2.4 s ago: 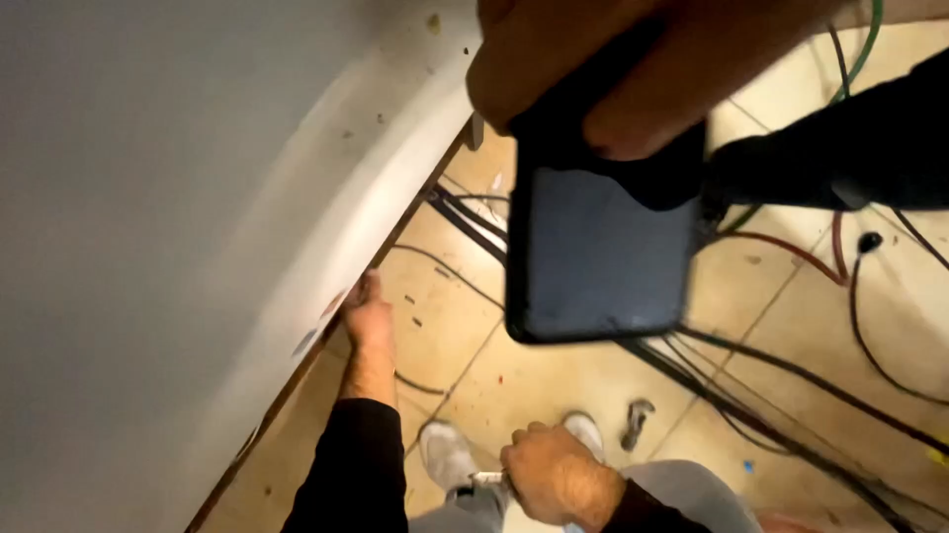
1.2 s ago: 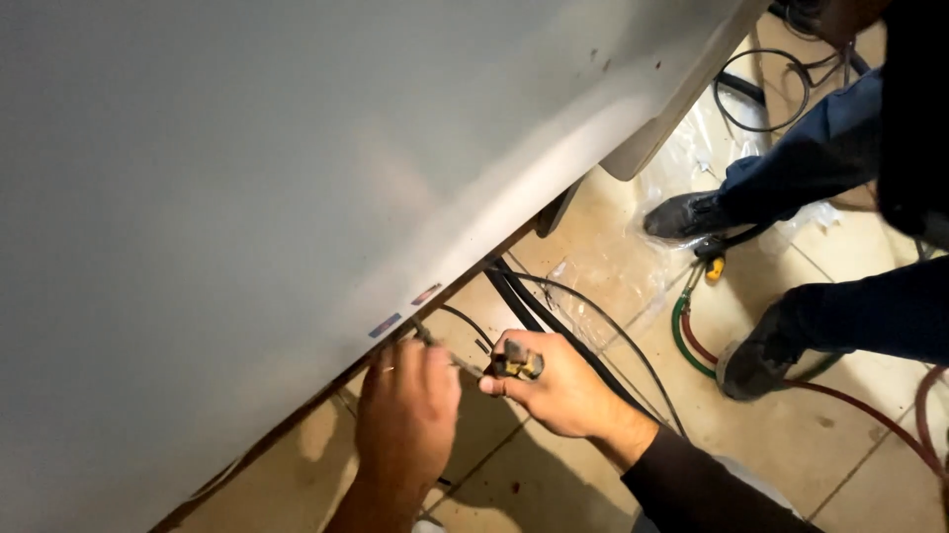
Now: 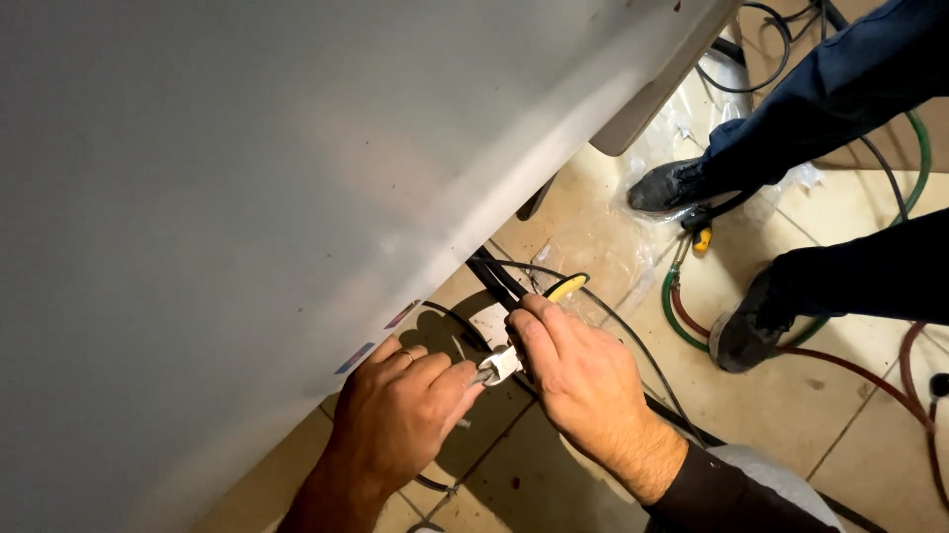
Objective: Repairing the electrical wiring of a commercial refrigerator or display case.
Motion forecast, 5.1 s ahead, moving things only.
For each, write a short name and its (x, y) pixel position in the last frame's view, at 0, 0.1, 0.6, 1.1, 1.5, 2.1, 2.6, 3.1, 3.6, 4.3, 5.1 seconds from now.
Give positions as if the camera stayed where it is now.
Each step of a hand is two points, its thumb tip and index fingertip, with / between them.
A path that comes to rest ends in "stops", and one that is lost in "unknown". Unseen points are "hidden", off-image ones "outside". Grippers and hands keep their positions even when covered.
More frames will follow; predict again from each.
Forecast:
yellow and black cutting pliers: (516, 352) (518, 351) (521, 354) (510, 360) (509, 377) (515, 370) (510, 354) (505, 358) (507, 362) (538, 340) (522, 335)
grey cable with blue and brown wires: (472, 379) (472, 379) (476, 376) (471, 376) (466, 375) (468, 377) (470, 364) (467, 362) (465, 361) (467, 355) (463, 350)
left hand: (473, 385)/(469, 370) (474, 384)/(463, 378) (479, 385)/(470, 371) (476, 385)/(453, 389) (481, 387)/(459, 384) (477, 385)/(461, 383) (479, 376)/(459, 373) (476, 377)/(462, 371) (470, 375)/(463, 374) (476, 368)/(470, 354) (480, 359)/(465, 364)
right hand: (525, 347)/(519, 307) (527, 347)/(521, 307) (527, 342)/(521, 307) (519, 342)/(521, 327) (506, 391)/(513, 369) (514, 376)/(523, 355) (527, 357)/(520, 318) (516, 352)/(514, 338) (503, 371)/(518, 358) (506, 349)/(509, 353) (485, 347)/(481, 349)

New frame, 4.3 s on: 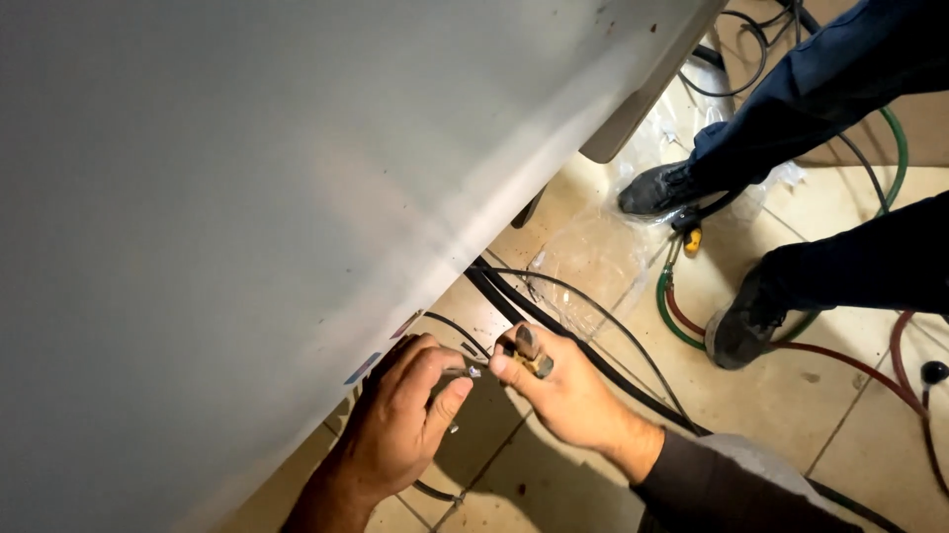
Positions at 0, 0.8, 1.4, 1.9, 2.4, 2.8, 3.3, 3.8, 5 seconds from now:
yellow and black cutting pliers: (526, 352) (511, 349) (502, 352) (502, 349) (506, 336) (498, 355) (478, 337) (516, 269) (476, 355)
grey cable with blue and brown wires: (458, 372) (455, 368) (440, 343) (435, 346) (442, 352) (433, 355) (422, 346) (431, 389) (423, 368)
left hand: (466, 383)/(460, 370) (472, 375)/(458, 381) (453, 371)/(463, 402) (457, 368)/(467, 397) (456, 381)/(468, 401) (442, 370)/(476, 389) (445, 363)/(467, 382) (448, 444)/(451, 469) (439, 392)/(458, 415)
right hand: (496, 364)/(500, 368) (476, 364)/(472, 366) (465, 362)/(466, 355) (458, 360)/(463, 359) (468, 372)/(469, 355) (455, 370)/(469, 376) (440, 340)/(457, 343) (494, 251)/(490, 281) (436, 366)/(441, 370)

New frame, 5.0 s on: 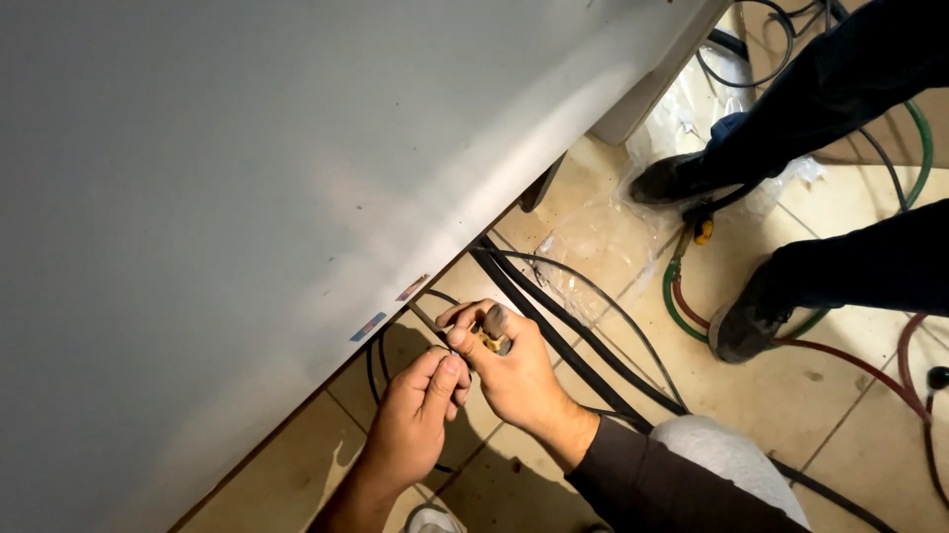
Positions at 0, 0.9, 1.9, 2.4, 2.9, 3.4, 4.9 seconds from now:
yellow and black cutting pliers: (494, 330) (525, 323) (516, 321) (528, 310) (500, 338) (496, 372) (483, 338)
grey cable with blue and brown wires: (439, 338) (455, 314) (459, 332) (452, 342) (442, 340) (443, 353) (449, 344)
left hand: (452, 363)/(467, 389) (459, 346)/(479, 360) (468, 363)/(464, 382) (448, 372)/(447, 383) (425, 338)/(450, 347) (455, 359)/(449, 332) (451, 355)/(452, 321)
right hand: (454, 335)/(458, 340) (479, 323)/(485, 292) (476, 336)/(478, 330) (496, 317)/(487, 304) (464, 353)/(468, 359) (470, 348)/(456, 358) (491, 320)/(489, 300)

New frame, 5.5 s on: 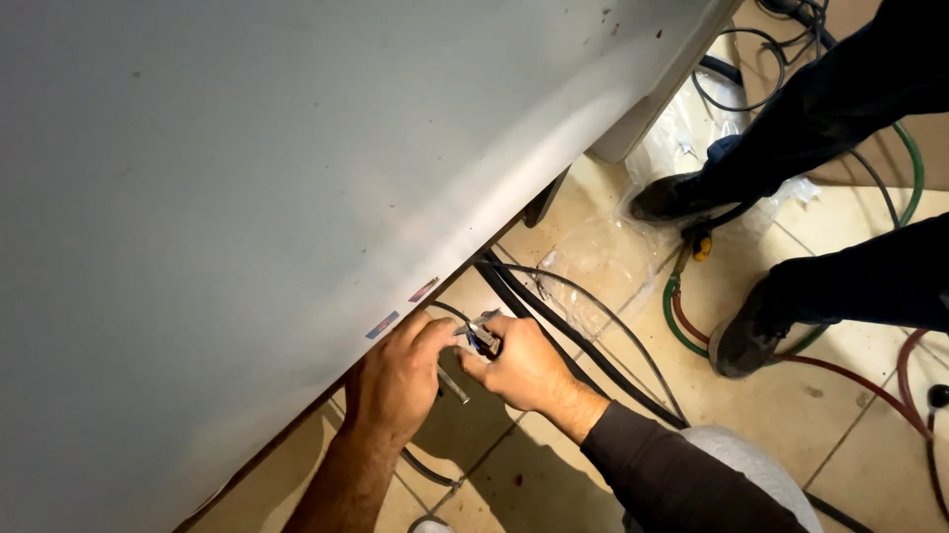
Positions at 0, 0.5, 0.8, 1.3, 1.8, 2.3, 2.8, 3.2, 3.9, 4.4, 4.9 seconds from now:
yellow and black cutting pliers: (488, 342) (522, 310) (532, 309) (510, 337) (515, 340) (527, 350) (505, 396) (500, 397) (500, 393) stops
grey cable with blue and brown wires: (452, 336) (456, 344) (453, 344) (457, 342) (442, 347) (429, 360) stops
left hand: (434, 345)/(451, 326) (464, 354)/(444, 348) (456, 356)/(447, 342) (421, 334)/(440, 343) (461, 354)/(443, 359) (455, 369)/(455, 362) (449, 369)/(449, 363) (451, 368)/(452, 363) (452, 367)/(451, 358) (452, 365)/(452, 361) (450, 362)/(448, 354)
right hand: (466, 357)/(479, 354) (505, 324)/(497, 320) (508, 302)/(496, 302) (478, 361)/(481, 350) (484, 370)/(488, 358) (514, 370)/(522, 362) (509, 422)/(501, 392) (504, 420)/(499, 390) (513, 413)/(498, 375) (514, 411)/(503, 392) (519, 406)/(500, 375)

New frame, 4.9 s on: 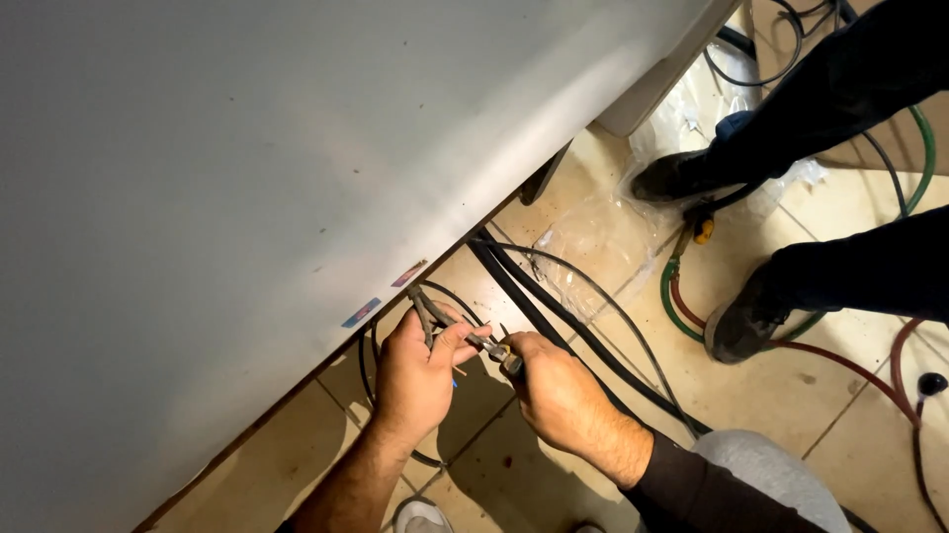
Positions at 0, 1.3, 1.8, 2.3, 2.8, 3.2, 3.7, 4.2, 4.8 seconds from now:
yellow and black cutting pliers: (509, 360) (503, 366) (515, 336) (531, 333) (511, 337) (499, 345) (500, 358) (492, 355) (495, 373)
grey cable with blue and brown wires: (439, 320) (441, 317) (441, 316) (486, 340) (468, 340) (450, 347) (443, 330) (446, 351) (438, 348)
left hand: (461, 329)/(458, 321) (458, 327)/(458, 325) (462, 327)/(419, 321) (492, 355)/(492, 341) (473, 320)/(474, 327) (438, 334)/(448, 335) (455, 362)/(458, 347) (447, 349)/(456, 341) (418, 340)/(433, 333)
right hand: (526, 380)/(508, 348) (491, 389)/(499, 351) (491, 355)/(492, 368) (505, 352)/(503, 358) (485, 329)/(479, 350) (465, 360)/(475, 381) (463, 370)/(478, 387) (461, 365)/(466, 385) (469, 391)/(474, 395)

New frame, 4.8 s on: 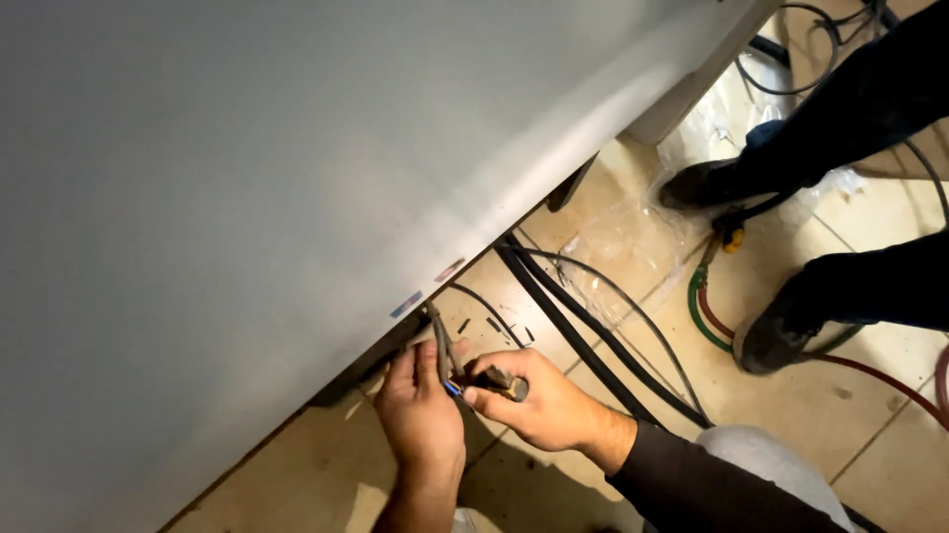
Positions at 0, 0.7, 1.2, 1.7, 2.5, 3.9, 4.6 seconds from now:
yellow and black cutting pliers: (501, 383) (525, 371) (528, 353) (526, 356) (536, 329) (491, 344) (488, 319)
grey cable with blue and brown wires: (446, 358) (465, 380) (474, 372) (469, 362) (474, 352) (463, 348) (462, 344)
left hand: (427, 350)/(442, 343) (469, 390)/(470, 373) (475, 379)/(468, 355) (469, 383)/(460, 375) (477, 367)/(472, 379) (467, 337)/(450, 364) (464, 359)/(454, 380)
right hand: (475, 401)/(481, 406) (487, 392)/(488, 382) (503, 366)/(492, 379) (491, 366)/(490, 369) (505, 335)/(503, 328) (483, 360)/(494, 356) (488, 345)/(482, 335)

